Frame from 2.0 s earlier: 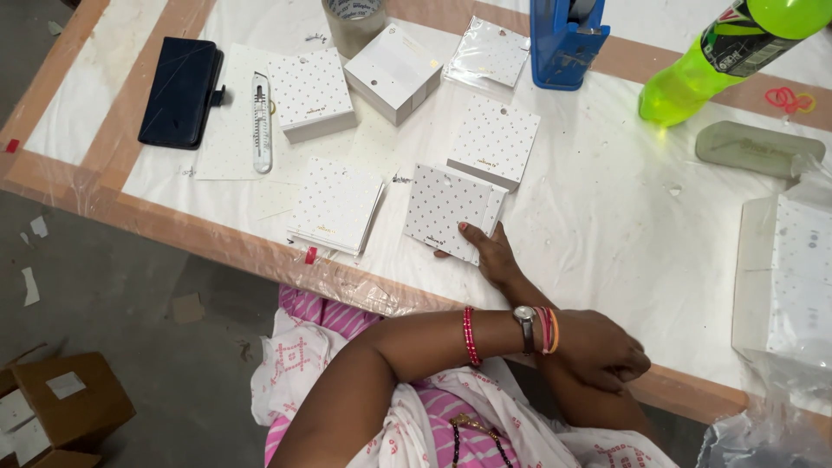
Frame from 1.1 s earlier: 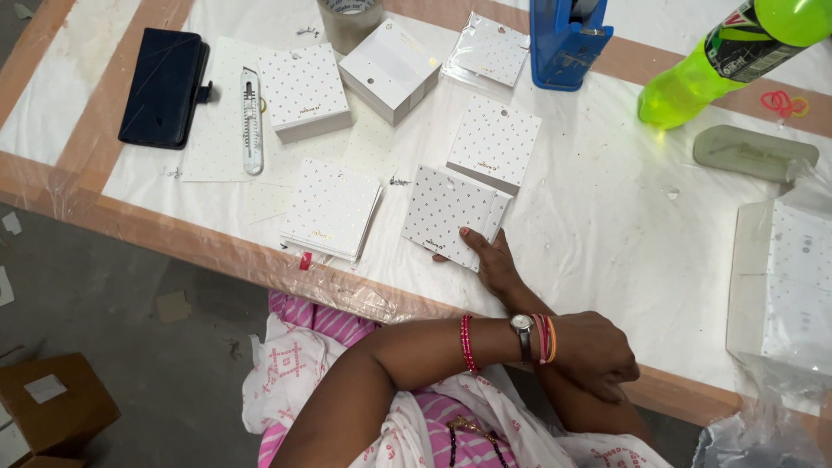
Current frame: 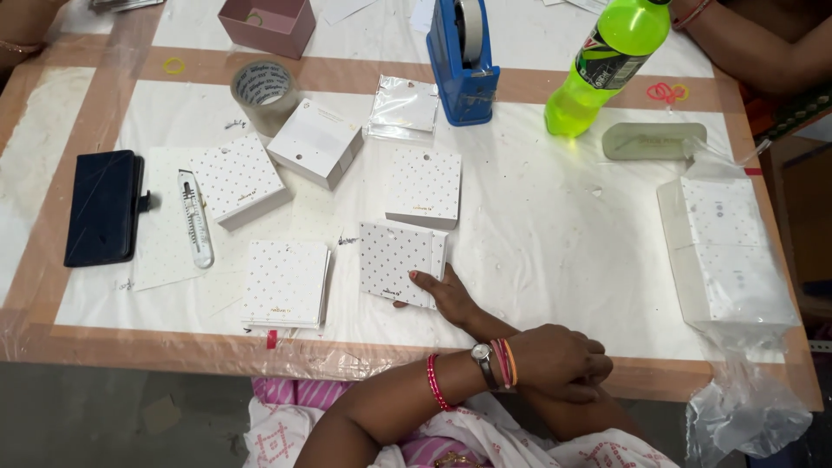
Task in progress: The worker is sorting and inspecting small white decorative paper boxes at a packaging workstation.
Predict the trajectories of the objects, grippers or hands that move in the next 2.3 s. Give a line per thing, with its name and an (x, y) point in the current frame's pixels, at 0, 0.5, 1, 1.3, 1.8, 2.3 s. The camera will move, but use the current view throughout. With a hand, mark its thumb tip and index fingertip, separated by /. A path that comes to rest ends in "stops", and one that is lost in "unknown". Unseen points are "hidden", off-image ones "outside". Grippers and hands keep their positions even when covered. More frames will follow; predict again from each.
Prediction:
left hand: (596, 399)/(587, 379) (598, 393)/(588, 380) (600, 390)/(593, 374) (600, 398)/(597, 383) (431, 455)/(473, 439) (387, 433)/(398, 421)
right hand: (413, 275)/(402, 269) (416, 274)/(406, 268) (418, 272)/(408, 267) (419, 272)/(408, 266) (422, 270)/(414, 258) (426, 272)/(415, 259)

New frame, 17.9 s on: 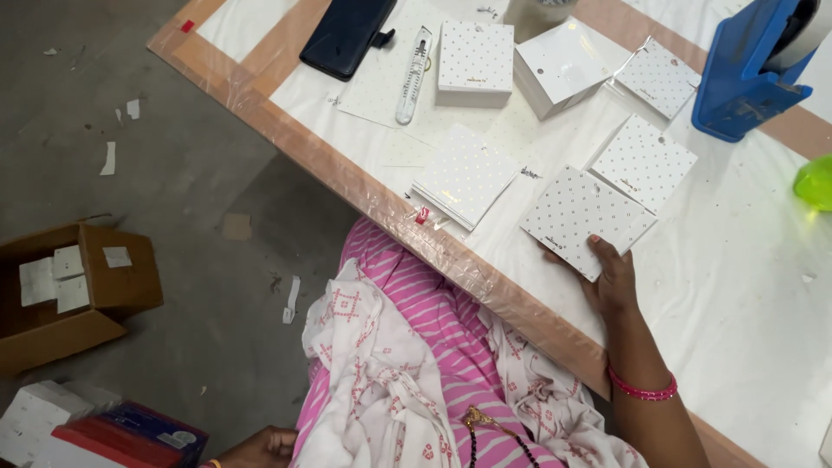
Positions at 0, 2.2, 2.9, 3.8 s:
stack of white polka-dot cards: (586, 221) (580, 243) (567, 246) (589, 242)
right hand: (591, 237)/(585, 214) (593, 265)/(578, 237) (578, 263)/(564, 237) (607, 250)/(579, 228)

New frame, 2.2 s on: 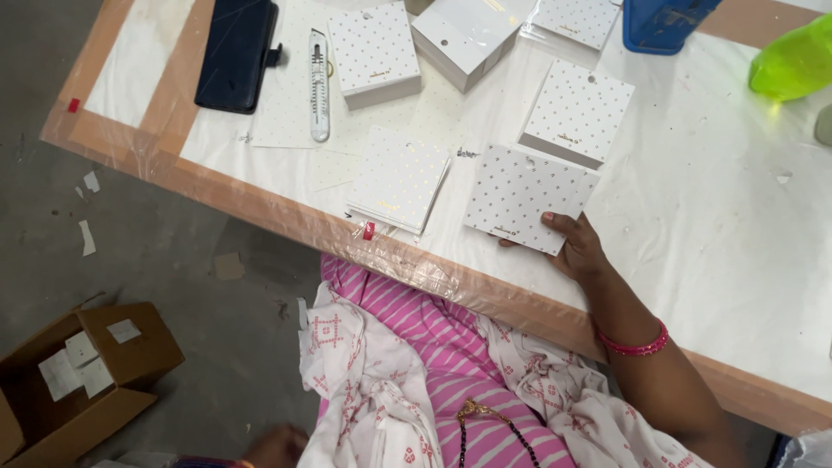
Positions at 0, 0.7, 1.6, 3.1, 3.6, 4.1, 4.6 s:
stack of white polka-dot cards: (530, 198) (520, 203) (540, 193) (513, 209) (513, 210) (522, 192) (546, 175)
white polka-dot card: hidden hidden (496, 196) (414, 161) stops
white polka-dot card: hidden hidden hidden hidden hidden (519, 201) (497, 259)
right hand: (547, 217)/(529, 191) (533, 218)/(517, 195) (558, 198)/(529, 181) (539, 217)/(515, 201) (531, 223)/(515, 200) (539, 212)/(523, 188) (565, 197)/(546, 166)

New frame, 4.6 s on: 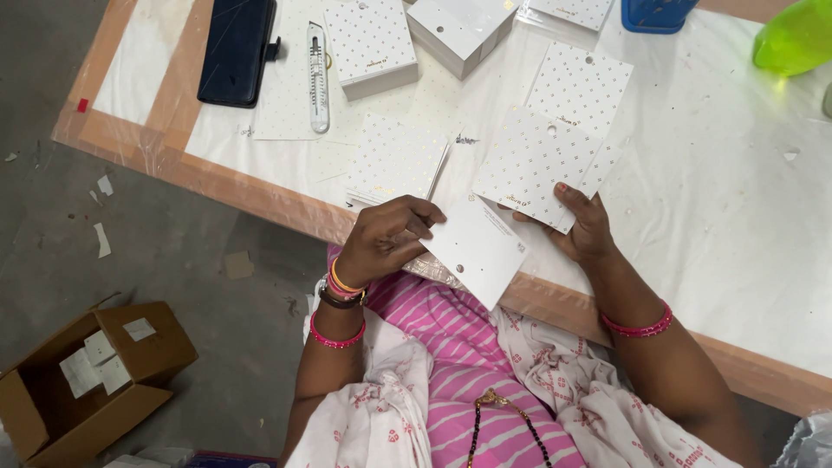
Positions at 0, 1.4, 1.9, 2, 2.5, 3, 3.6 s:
stack of white polka-dot cards: (541, 166) (513, 194) (534, 182) (548, 170) (554, 169) (532, 170) (520, 182)
white polka-dot card: (473, 250) (367, 148) (367, 148) (367, 148) (367, 148) hidden hidden
white polka-dot card: hidden hidden (500, 194) (497, 197) (479, 191) (378, 173) (397, 165)
left hand: (431, 245)/(424, 237) (472, 233)/(450, 133) (467, 216)/(449, 144) (457, 198)/(443, 158) (433, 217)/(426, 221) (341, 152)/(329, 134) (462, 196)/(426, 117)
right hand: (560, 188)/(541, 157) (531, 207)/(514, 190) (533, 199)/(521, 180) (539, 196)/(526, 180) (549, 184)/(536, 158) (551, 181)/(534, 157) (538, 191)/(520, 174)

